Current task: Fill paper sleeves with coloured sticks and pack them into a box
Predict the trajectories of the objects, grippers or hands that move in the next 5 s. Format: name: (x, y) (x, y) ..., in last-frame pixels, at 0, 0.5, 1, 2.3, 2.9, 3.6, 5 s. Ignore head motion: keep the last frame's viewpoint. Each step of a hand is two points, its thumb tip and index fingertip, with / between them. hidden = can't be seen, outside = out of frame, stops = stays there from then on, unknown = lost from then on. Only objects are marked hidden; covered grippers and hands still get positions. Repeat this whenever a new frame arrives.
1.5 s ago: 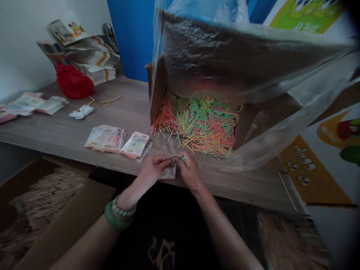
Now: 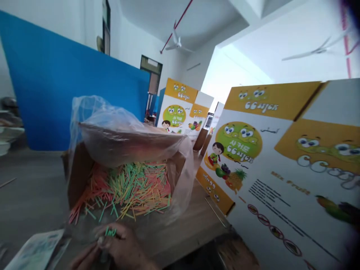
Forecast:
printed paper sleeve: (105, 251) outside outside outside stops
printed paper sleeve: (37, 251) (37, 251) (37, 251) (97, 261) (107, 261) (103, 267) hidden
bunch of green sticks: (110, 233) (98, 251) hidden hidden hidden hidden hidden
right hand: (91, 242)/(92, 236) (97, 257)/(95, 260) outside (153, 212)/(149, 213) (163, 201)/(161, 198) (161, 191)/(158, 189) unknown

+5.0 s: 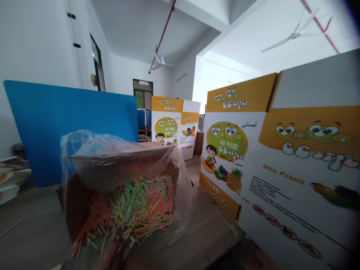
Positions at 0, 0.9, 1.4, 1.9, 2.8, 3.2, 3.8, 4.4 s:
printed paper sleeve: hidden hidden outside outside outside outside (106, 265) outside
bunch of orange and yellow sticks: hidden hidden (130, 240) hidden hidden (136, 217) (124, 247) (118, 251)

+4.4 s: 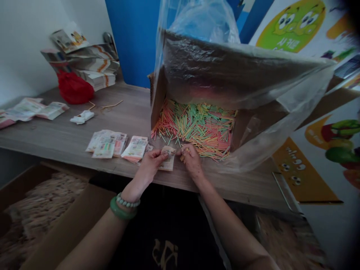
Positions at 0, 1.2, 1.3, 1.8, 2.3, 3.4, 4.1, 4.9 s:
printed paper sleeve: (166, 158) (170, 166) (165, 161) (159, 161) (97, 142) (105, 146) stops
printed paper sleeve: (136, 147) (136, 147) (136, 147) (136, 147) hidden (162, 152) (166, 156) (184, 151)
bunch of orange and yellow sticks: (182, 151) (173, 152) (170, 150) hidden hidden hidden hidden hidden
left hand: (171, 155)/(168, 158) (175, 158)/(175, 161) (170, 154)/(172, 153) (162, 154)/(167, 155) (113, 135)/(113, 135) (166, 152)/(164, 150) (169, 154)/(168, 153) (178, 149)/(185, 149)
right hand: (182, 149)/(182, 151) (170, 152)/(170, 155) (172, 154)/(171, 145) (163, 157)/(165, 162) unknown

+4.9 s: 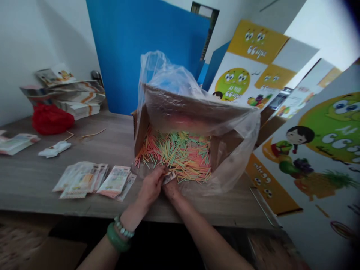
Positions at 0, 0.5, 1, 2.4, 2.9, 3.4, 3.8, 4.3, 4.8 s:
printed paper sleeve: (168, 178) (163, 173) (149, 171) (152, 184) (157, 183) (161, 183) (171, 164) (139, 182) (74, 176)
bunch of orange and yellow sticks: hidden hidden (164, 170) (169, 171) (152, 178) (161, 174) hidden hidden hidden
left hand: (163, 175)/(169, 175) (159, 171)/(163, 164) (154, 171)/(155, 166) (158, 186)/(153, 191) unknown

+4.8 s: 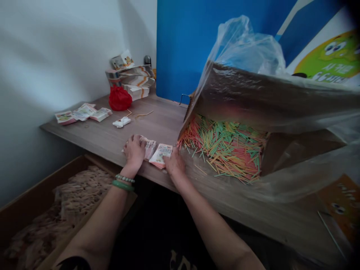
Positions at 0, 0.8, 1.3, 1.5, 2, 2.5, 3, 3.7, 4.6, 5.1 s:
printed paper sleeve: (133, 145) (139, 149) (139, 149) (139, 149) (139, 149) (139, 149) (139, 149) (139, 149) (139, 149) hidden
printed paper sleeve: (161, 154) (182, 165) (193, 173) (196, 175) (186, 170) (199, 168) (191, 164) (197, 165) (198, 162) (139, 141)
bunch of pink and orange sticks: hidden hidden hidden hidden (238, 159) (222, 160) (206, 161) (206, 155) hidden hidden
left hand: (144, 141)/(144, 138) (186, 163)/(186, 161) unknown
right hand: (165, 156)/(168, 150) (191, 167)/(189, 169) (251, 170)/(246, 168) (249, 169)/(247, 167) (232, 159)/(226, 158) (198, 165)/(196, 164) (206, 159)/(203, 160) (209, 147)/(207, 150) (201, 167)/(199, 168) (177, 162)/(178, 167)

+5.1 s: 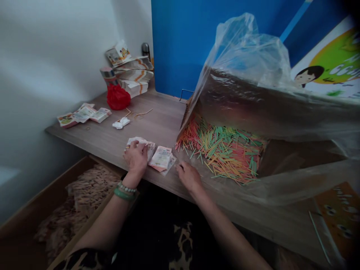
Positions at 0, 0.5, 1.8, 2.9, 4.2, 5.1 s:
printed paper sleeve: (161, 157) (161, 157) (177, 172) (206, 197) (190, 180) (187, 171)
left hand: (147, 147)/(148, 149) (146, 144)/(140, 135) (184, 171)/(181, 168) (212, 195)/(210, 198) (197, 179)/(194, 180) (191, 170)/(187, 175)
right hand: (175, 165)/(175, 170) (168, 160)/(167, 164) (185, 175)/(181, 175) (237, 167)/(238, 163) (204, 161)/(204, 161) (210, 156)/(208, 159)

